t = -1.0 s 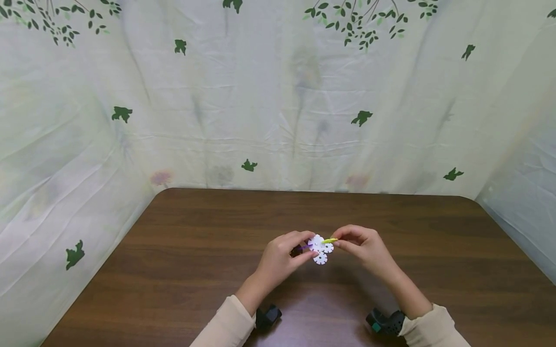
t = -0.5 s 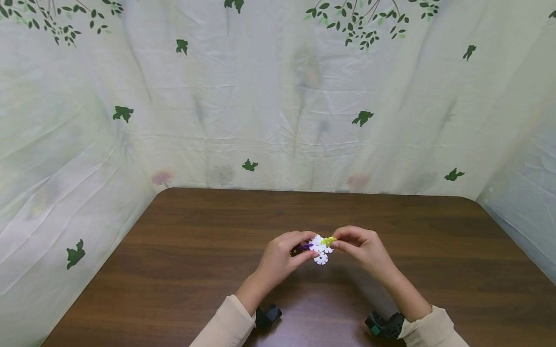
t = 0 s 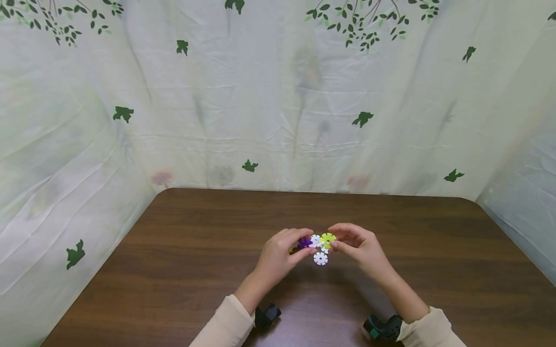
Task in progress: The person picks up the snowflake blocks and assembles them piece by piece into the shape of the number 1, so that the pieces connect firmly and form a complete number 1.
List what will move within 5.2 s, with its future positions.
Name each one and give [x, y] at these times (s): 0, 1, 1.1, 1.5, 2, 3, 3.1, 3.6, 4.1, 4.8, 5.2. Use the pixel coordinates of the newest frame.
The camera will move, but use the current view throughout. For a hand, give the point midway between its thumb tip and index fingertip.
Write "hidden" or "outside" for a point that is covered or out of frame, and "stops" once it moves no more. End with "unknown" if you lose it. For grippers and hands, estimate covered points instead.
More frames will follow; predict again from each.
multicolored snowflake block chain: [304, 244] [298, 249] [296, 247] [292, 244] [291, 244] [293, 245] stops
yellow snowflake block: [328, 240] [317, 243] [314, 241] [311, 237] [310, 237] [313, 239] [313, 239] [314, 241] stops
white snowflake block: [321, 258] [321, 258] [321, 258] [321, 258] [320, 259] [330, 243] [331, 241] [331, 236] [328, 240] stops
right hand: [323, 239] [315, 243] [317, 242] [316, 248] [311, 256] [322, 241] [324, 240] [325, 237] [324, 243] [321, 241] [320, 239]

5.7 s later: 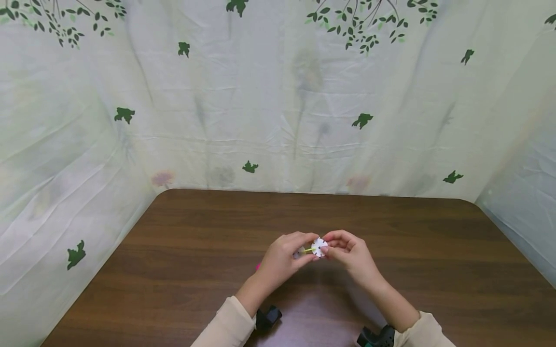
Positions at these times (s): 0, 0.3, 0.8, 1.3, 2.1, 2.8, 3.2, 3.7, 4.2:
multicolored snowflake block chain: [296, 254] [295, 253] [289, 248] [285, 244] [286, 246] [292, 250] stops
yellow snowflake block: [308, 251] [306, 249] [299, 244] [295, 240] [296, 242] [302, 247] stops
white snowflake block: [320, 248] [317, 245] [311, 239] [306, 235] [307, 237] [313, 244] stops
white snowflake block: [327, 249] [327, 249] [327, 249] [327, 248] [334, 239] [328, 239] [327, 242] stops
left hand: [311, 248] [308, 247] [301, 241] [297, 237] [299, 239] [304, 246] stops
right hand: [315, 244] [316, 241] [324, 240] [319, 247] [327, 238] [322, 240] stops

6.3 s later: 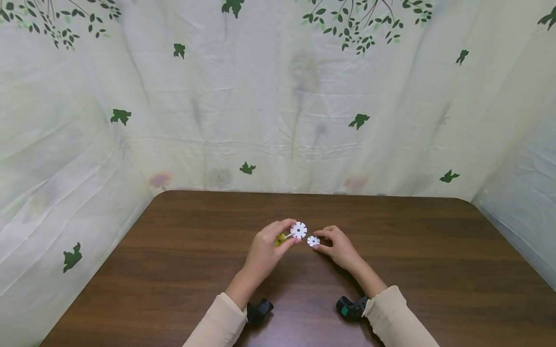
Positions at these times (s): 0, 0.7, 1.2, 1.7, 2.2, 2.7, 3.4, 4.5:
multicolored snowflake block chain: hidden hidden [249, 264] [250, 264] [252, 268] [252, 267] [285, 260] [325, 267]
yellow snowflake block: [281, 238] [283, 241] [286, 244] [289, 245] [291, 248] [287, 242] [301, 245] [326, 240]
white snowflake block: [288, 235] [291, 238] [294, 242] [297, 243] [299, 246] [294, 240] [308, 237] [328, 229]
white snowflake block: [298, 230] [301, 234] [304, 237] [307, 241] [309, 242] [304, 234] [314, 229] [329, 218]
white snowflake block: [314, 241] [320, 229] [323, 230] [320, 235] [320, 236] [316, 228] [325, 221] [334, 205]
left hand: [290, 232] [293, 236] [296, 239] [298, 242] [301, 244] [296, 235] [287, 245] [314, 261]
right hand: [305, 241] [313, 227] [316, 231] [314, 236] [313, 239] [305, 238] [312, 231] [326, 217]

